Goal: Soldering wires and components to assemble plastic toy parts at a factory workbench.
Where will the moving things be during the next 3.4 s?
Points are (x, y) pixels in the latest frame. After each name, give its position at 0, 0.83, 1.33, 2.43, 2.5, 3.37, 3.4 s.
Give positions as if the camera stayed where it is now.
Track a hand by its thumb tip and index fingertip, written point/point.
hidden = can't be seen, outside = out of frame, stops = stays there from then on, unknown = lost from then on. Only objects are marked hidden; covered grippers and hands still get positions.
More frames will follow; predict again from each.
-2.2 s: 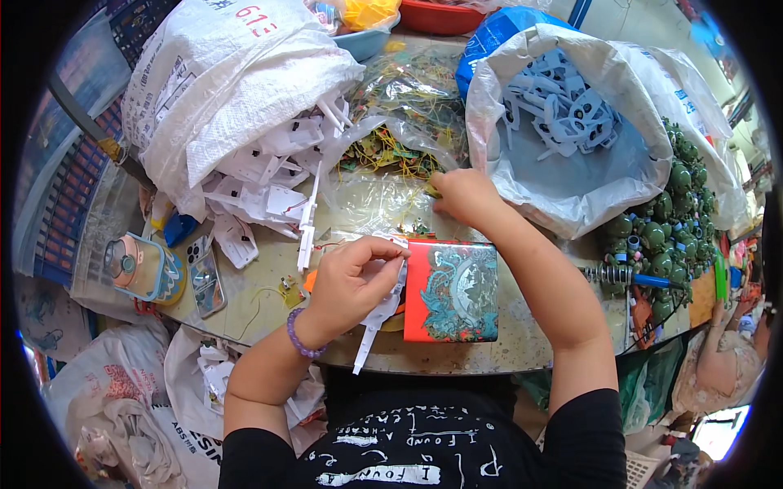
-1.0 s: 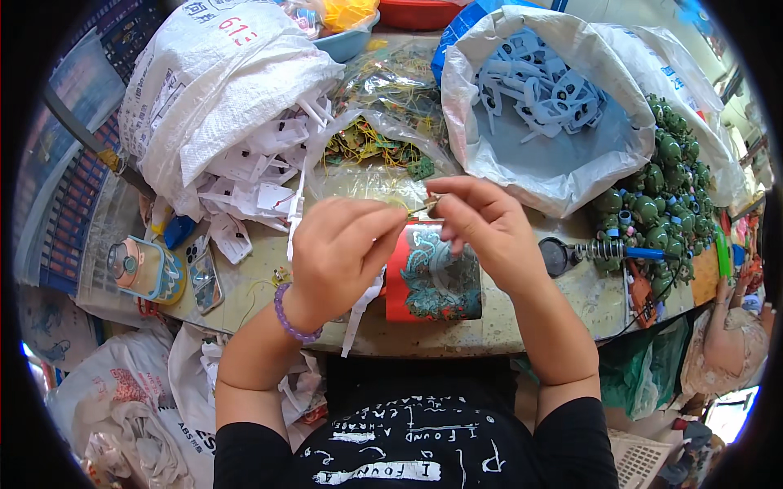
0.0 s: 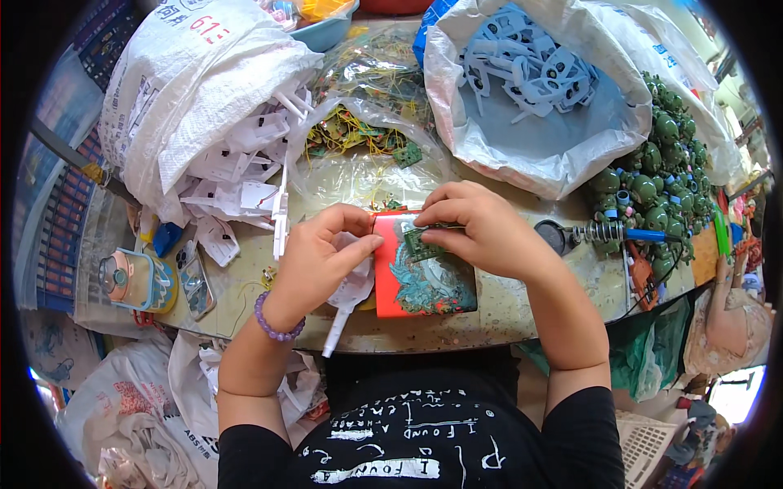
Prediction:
blue-handled soldering iron: (628, 233) (628, 233) (628, 233) (494, 352) (493, 350) (470, 345) (470, 344)
white toy back shell with battery compartment: (352, 271) (337, 303) (360, 228) stops
left hand: (372, 240)/(369, 230) (381, 265)/(387, 258) (379, 268)/(381, 262) (381, 279)/(386, 271) stops
right hand: (429, 238)/(426, 226) (517, 270)/(526, 257) (635, 249)/(641, 243) (491, 423)/(516, 394) (488, 422)/(513, 393) (462, 412)/(487, 386) (463, 411)/(486, 385)

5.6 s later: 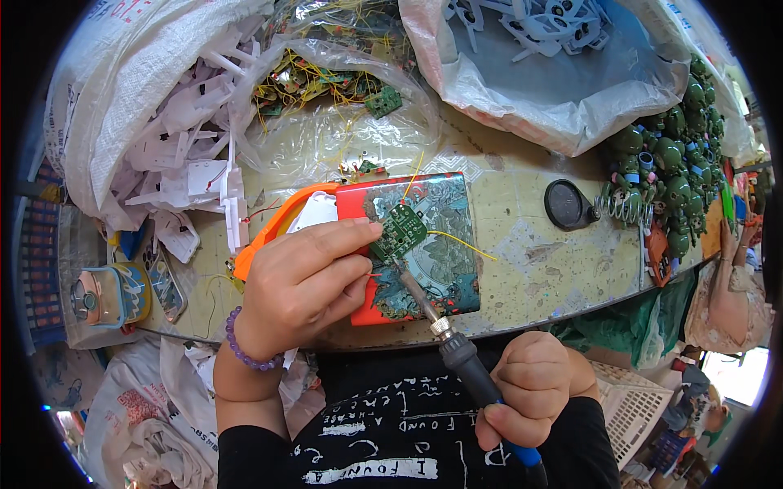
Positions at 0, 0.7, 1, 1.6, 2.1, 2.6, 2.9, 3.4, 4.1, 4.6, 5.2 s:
blue-handled soldering iron: (473, 373) (526, 363) (570, 330) (564, 341) (536, 347) (544, 335) (538, 339) (537, 330) (532, 321) (637, 238) (572, 274)
right hand: (459, 435)/(486, 415) (540, 433)/(555, 390) (608, 381)/(602, 345) (595, 386)/(594, 345) (571, 408)/(578, 357) (566, 397)/(574, 347) (564, 398)/(573, 351) (563, 385)/(580, 341) (549, 366)/(565, 332) (671, 266)/(661, 248) (627, 295)/(608, 274)

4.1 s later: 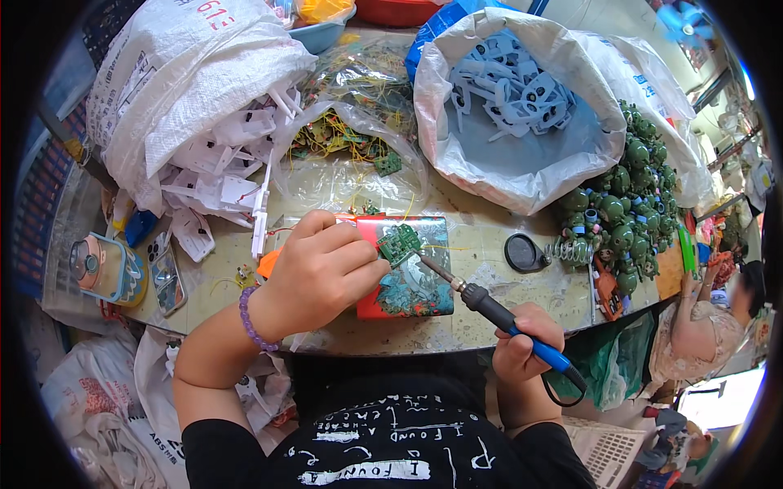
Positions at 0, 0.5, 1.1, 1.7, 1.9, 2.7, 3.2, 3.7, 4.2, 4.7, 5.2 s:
green circuit board with yellow wires: (399, 244) (399, 244) (402, 243) (410, 241) (399, 244) (387, 250) stops
blue-handled soldering iron: (494, 312) (574, 266) (519, 282) (501, 293) (506, 291) (479, 303) (473, 308) (468, 316) (469, 322) (540, 295) (656, 294)
white toy back shell with battery compartment: (344, 228) (344, 228) (344, 228) (344, 228) (344, 228) (344, 228) (344, 228) (344, 228) (344, 228) (344, 228) (340, 246)
left hand: (368, 280)/(380, 265) (232, 306)/(230, 300) (370, 263)/(374, 254) (382, 270)/(387, 258) (370, 273)/(379, 260) (363, 284)/(370, 269) (358, 288)/(366, 276) (359, 288)/(367, 276) unknown
right hand: (510, 343)/(520, 321) (607, 282)/(599, 272) (568, 300)/(552, 288) (498, 366)/(511, 337) (503, 365)/(513, 337) (466, 373)/(488, 343) (460, 376)/(482, 346) (452, 381)/(472, 355) (454, 391)/(473, 362) (572, 341)/(560, 320) (677, 302)/(669, 299)

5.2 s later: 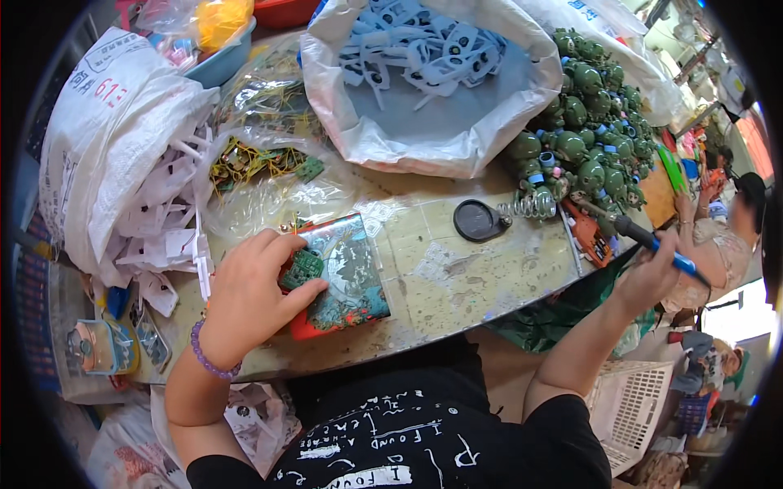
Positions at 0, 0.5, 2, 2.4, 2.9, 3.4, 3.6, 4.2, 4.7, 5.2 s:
green circuit board with yellow wires: (301, 270) (254, 241) (247, 245) (252, 251) (251, 242) (252, 238) (253, 236) (251, 236) (248, 237) (242, 237)
blue-handled soldering iron: (641, 236) (570, 202) (563, 216) stops
white toy front shell with speaker: hidden hidden hidden hidden (345, 94) (323, 265) (327, 277) (330, 288) (320, 259) (310, 277)
white toy back shell with battery compartment: (256, 277) (261, 293) (268, 295) stops
left hand: (316, 284)/(299, 246) (256, 264)/(252, 224) (252, 267)/(237, 228) (253, 274)/(242, 230) (255, 265)/(242, 225) (251, 258)/(247, 219) (254, 258)/(248, 218) (252, 256)/(246, 219) (248, 261)/(244, 218) (259, 269)/(249, 227)
right hand: (670, 237)/(660, 235) (565, 185)/(562, 191) (421, 92)/(402, 56) (386, 138)/(383, 98) (389, 94)/(367, 83) (351, 317)/(316, 307) (363, 253)/(327, 246) (340, 270)/(326, 262) (353, 240)/(343, 203) (224, 252)/(220, 240)

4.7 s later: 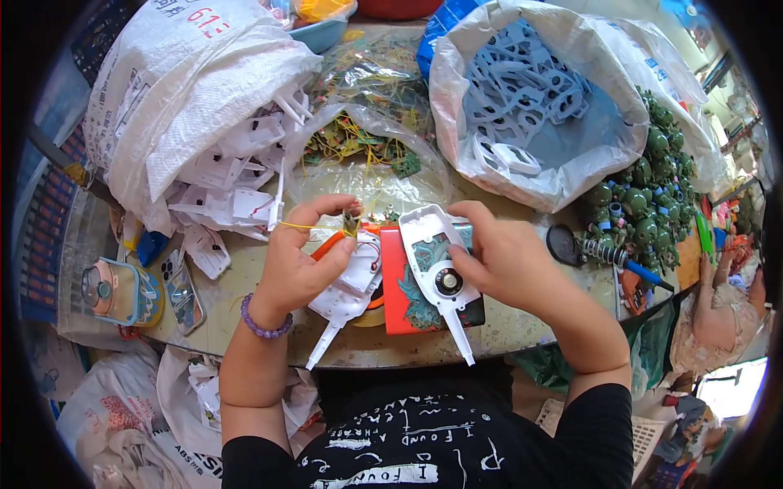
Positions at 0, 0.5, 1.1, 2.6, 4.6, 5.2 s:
green circuit board with yellow wires: (351, 221) (351, 221) (351, 221) (367, 237) hidden hidden
blue-handled soldering iron: (628, 264) (628, 264) (628, 264) (628, 264) (554, 357) hidden
white toy front shell with speaker: (438, 263) (448, 281) (448, 281) (434, 274) (443, 290) (444, 289)
left hand: (345, 246)/(350, 200) (357, 257)/(358, 212) (344, 234)/(338, 191) (390, 270)/(391, 263) (411, 279)/(410, 281) (416, 279)/(412, 284)
right hand: (459, 250)/(457, 213) (344, 233)/(337, 219) (387, 239)/(379, 225) (462, 336)/(466, 305) (586, 399)/(587, 363) unknown

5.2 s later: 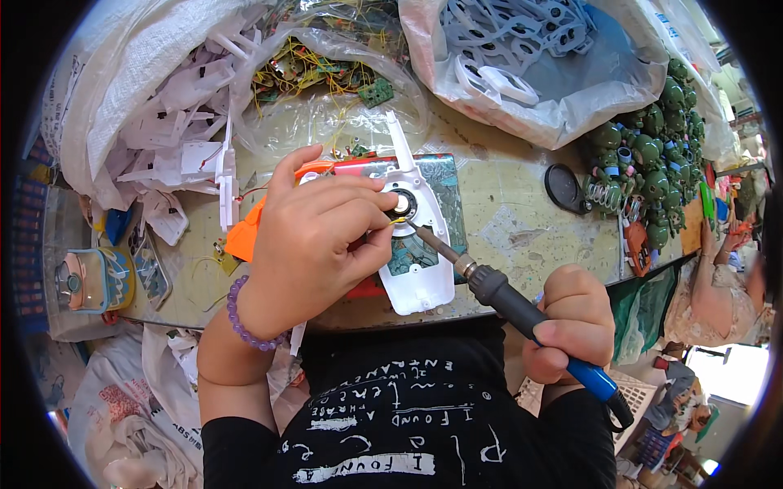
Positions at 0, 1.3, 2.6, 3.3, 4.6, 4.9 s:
blue-handled soldering iron: hidden (541, 307) (563, 287) (533, 308) (665, 253) (685, 255)
left hand: (377, 224)/(371, 231) (376, 226)/(373, 232) (353, 229)/(352, 215) (379, 228)/(377, 227) (382, 231)/(380, 233) (375, 226)/(375, 226)

